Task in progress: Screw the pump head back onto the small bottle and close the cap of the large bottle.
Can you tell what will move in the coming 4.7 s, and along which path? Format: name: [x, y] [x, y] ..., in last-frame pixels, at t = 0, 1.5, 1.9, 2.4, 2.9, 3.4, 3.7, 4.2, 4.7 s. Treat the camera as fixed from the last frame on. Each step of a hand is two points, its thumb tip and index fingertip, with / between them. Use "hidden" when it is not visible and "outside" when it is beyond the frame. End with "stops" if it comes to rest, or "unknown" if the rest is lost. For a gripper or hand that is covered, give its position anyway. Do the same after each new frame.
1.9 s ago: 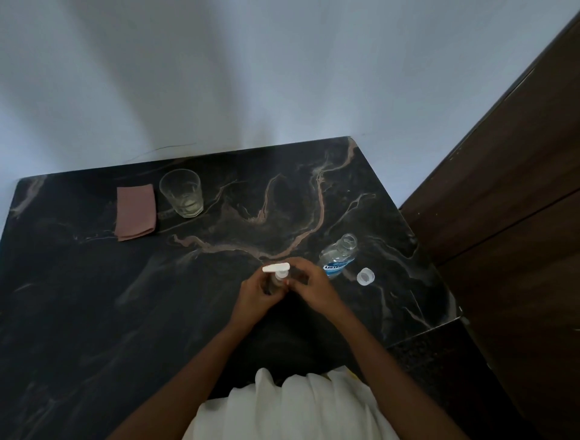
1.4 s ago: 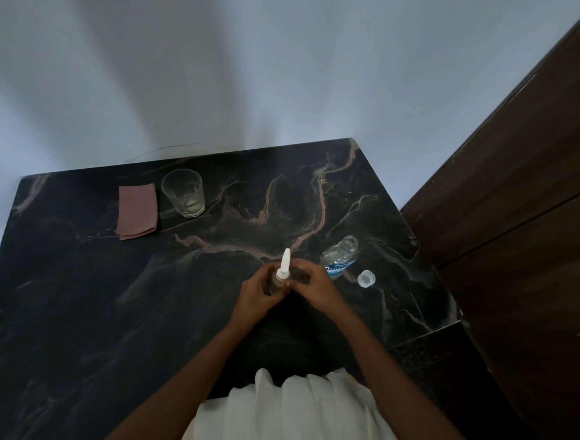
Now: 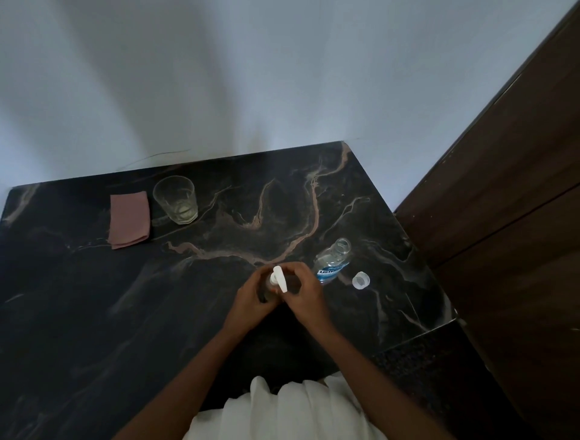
translucent white bottle cap: [361, 280] [369, 268] [358, 251] [342, 249] stops
left hand: [285, 295]/[279, 265] [334, 267]/[337, 242] [336, 267]/[337, 244] [335, 266]/[333, 245] [337, 265]/[334, 246] [336, 265]/[334, 243] [336, 265]/[335, 244] [339, 261]/[335, 247] [300, 237]/[297, 213]
right hand: [274, 284]/[278, 269] [361, 274]/[360, 257] [347, 257]/[350, 229] [337, 252]/[331, 233] [330, 252]/[341, 228] [334, 248]/[334, 229] [337, 250]/[330, 231] [333, 252]/[333, 233] [298, 210]/[296, 198]

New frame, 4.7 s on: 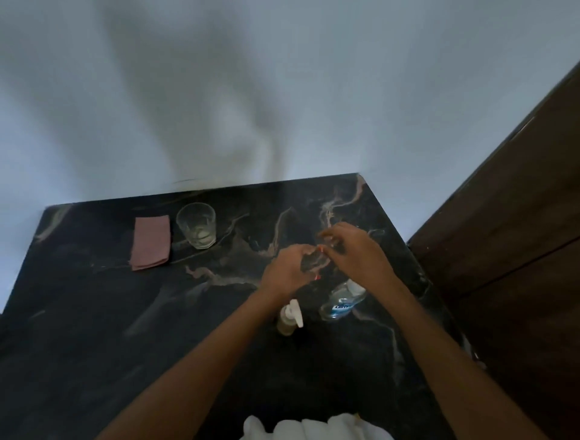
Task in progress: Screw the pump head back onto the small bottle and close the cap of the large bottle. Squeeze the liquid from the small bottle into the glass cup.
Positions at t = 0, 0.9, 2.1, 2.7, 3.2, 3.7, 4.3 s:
clear glass cup: [198, 226] [196, 219] [201, 290] [214, 343] stops
left hand: [317, 270]/[315, 246] [202, 232]/[182, 210] [210, 317]/[193, 275] [223, 376]/[207, 323] [223, 373]/[206, 320] [221, 371]/[207, 321] [218, 373]/[202, 320]
right hand: [317, 244]/[316, 232] [197, 241]/[208, 207] [195, 316]/[211, 263] [205, 371]/[222, 321] [208, 370]/[220, 322] [248, 374]/[252, 320] [295, 342]/[291, 295]

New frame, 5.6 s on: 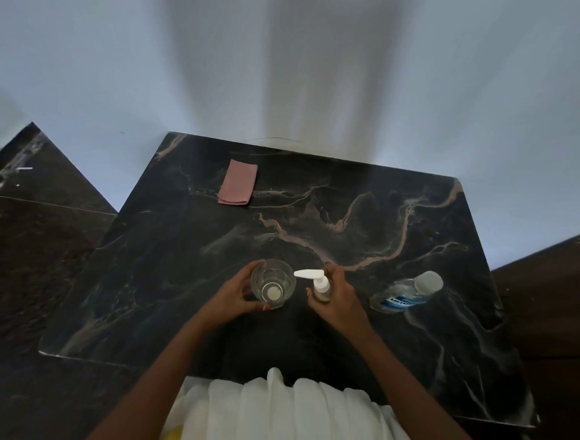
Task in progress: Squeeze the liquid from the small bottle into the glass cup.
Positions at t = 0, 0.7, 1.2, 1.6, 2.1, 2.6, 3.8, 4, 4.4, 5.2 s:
small pump bottle with white pump head: [321, 288] [302, 291] [302, 294] [301, 291] [302, 291] [304, 292] [326, 283] [327, 285] [326, 287] [331, 288]
left hand: [268, 310]/[265, 261] [268, 308]/[265, 260] [268, 309]/[265, 261] [269, 308]/[266, 260] [270, 306]/[265, 260] [271, 308]/[267, 260] [267, 309]/[265, 263] [267, 309]/[266, 263] [267, 309]/[266, 263] [286, 308]/[264, 264]
right hand: [305, 290]/[315, 272] [298, 298]/[290, 264] [300, 302]/[290, 274] [299, 299]/[287, 266] [301, 298]/[290, 268] [303, 298]/[293, 270] [310, 285]/[324, 262] [309, 289]/[324, 264] [310, 297]/[322, 273] [310, 299]/[332, 278]

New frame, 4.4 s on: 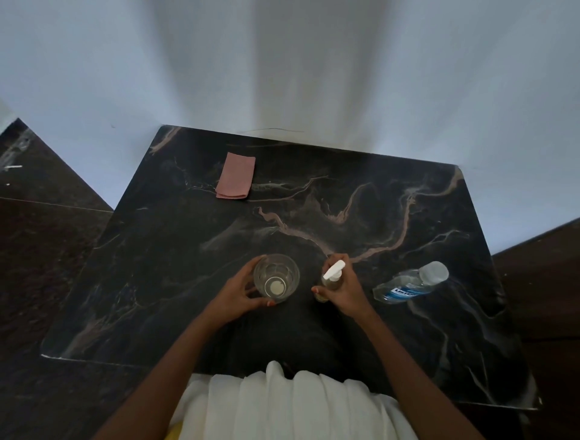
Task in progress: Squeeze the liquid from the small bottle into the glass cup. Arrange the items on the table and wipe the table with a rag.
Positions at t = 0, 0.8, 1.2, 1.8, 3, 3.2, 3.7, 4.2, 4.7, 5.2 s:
small pump bottle with white pump head: [330, 280] [335, 281] [338, 256] [329, 179] stops
Listerine bottle: [404, 286] [404, 286] [404, 286] [404, 286] [404, 286] [404, 286] [404, 286] [404, 286] [406, 283] [405, 218]
translucent white bottle cap: [433, 273] [433, 273] [433, 273] [433, 273] [433, 273] [433, 273] [433, 273] [433, 273] [430, 267] [426, 196]
clear glass cup: [276, 278] [277, 278] [280, 255] [284, 172] stops
left hand: [271, 305]/[269, 258] [291, 303]/[266, 259] [294, 278]/[270, 237] [298, 187]/[272, 160] [297, 184]/[271, 159] [293, 189]/[264, 165] [309, 237]/[296, 206] [378, 292]/[378, 256] [400, 290]/[399, 268] [400, 219]/[397, 204]
right hand: [314, 291]/[326, 267] [314, 292]/[335, 271] [318, 264]/[336, 245] [318, 186]/[333, 170] [320, 184]/[337, 165] [324, 190]/[348, 173] [336, 247]/[338, 238] [389, 307]/[390, 300] [410, 292]/[421, 274] [406, 226]/[418, 212]

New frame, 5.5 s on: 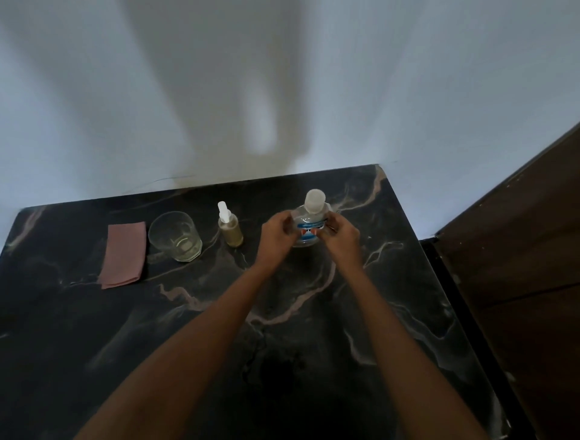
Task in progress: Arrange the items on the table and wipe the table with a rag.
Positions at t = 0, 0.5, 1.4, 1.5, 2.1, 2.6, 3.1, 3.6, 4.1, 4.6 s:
Listerine bottle: [309, 224] [302, 214] stops
translucent white bottle cap: [314, 201] [304, 191] stops
folded pink rag: [123, 255] [123, 255] [123, 255] [123, 255] [123, 255] [124, 252] [127, 254] [127, 287] [205, 376] [246, 394]
left hand: [301, 228]/[296, 213] [292, 219]/[289, 205] [272, 259]/[268, 241] [258, 269]/[256, 252] [143, 289]/[143, 273] [106, 260]/[100, 244] [107, 256]/[103, 245] [103, 286]/[102, 281] [186, 367]/[179, 376] [210, 392]/[215, 384]
right hand: [315, 226]/[323, 212] [307, 220]/[315, 204] [305, 257]/[310, 244] [291, 267]/[295, 253] [176, 295]/[181, 276] [128, 268]/[139, 251] [135, 252]/[138, 244] [133, 287]/[135, 276] [212, 365]/[213, 360] [239, 401]/[263, 360]

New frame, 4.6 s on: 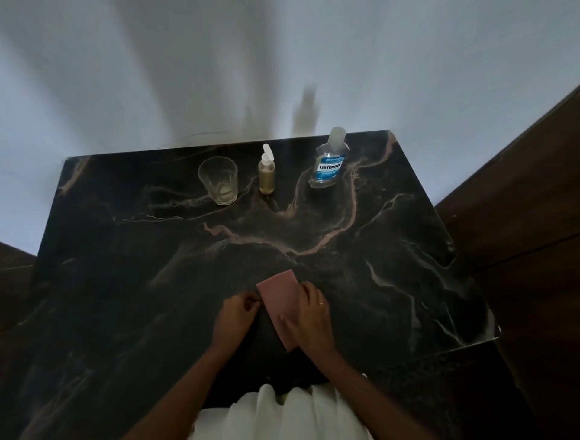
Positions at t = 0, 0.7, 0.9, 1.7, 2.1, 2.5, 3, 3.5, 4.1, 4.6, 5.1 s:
folded pink rag: [285, 308] [367, 284] [380, 284] [274, 302] [277, 300] [298, 288] [363, 271] [243, 284] [372, 246] [252, 254] [318, 245]
left hand: [256, 304]/[259, 299] [228, 296]/[213, 272] [225, 296]/[212, 273] [219, 296]/[212, 274] stops
right hand: [282, 309]/[300, 280] [351, 278]/[372, 261] [364, 275]/[389, 263] [277, 299]/[285, 275] [247, 320]/[264, 280] [284, 293]/[284, 269] [356, 268]/[363, 249] [234, 287]/[231, 264] [366, 240]/[373, 225] [244, 251]/[244, 231] [311, 239]/[311, 225]

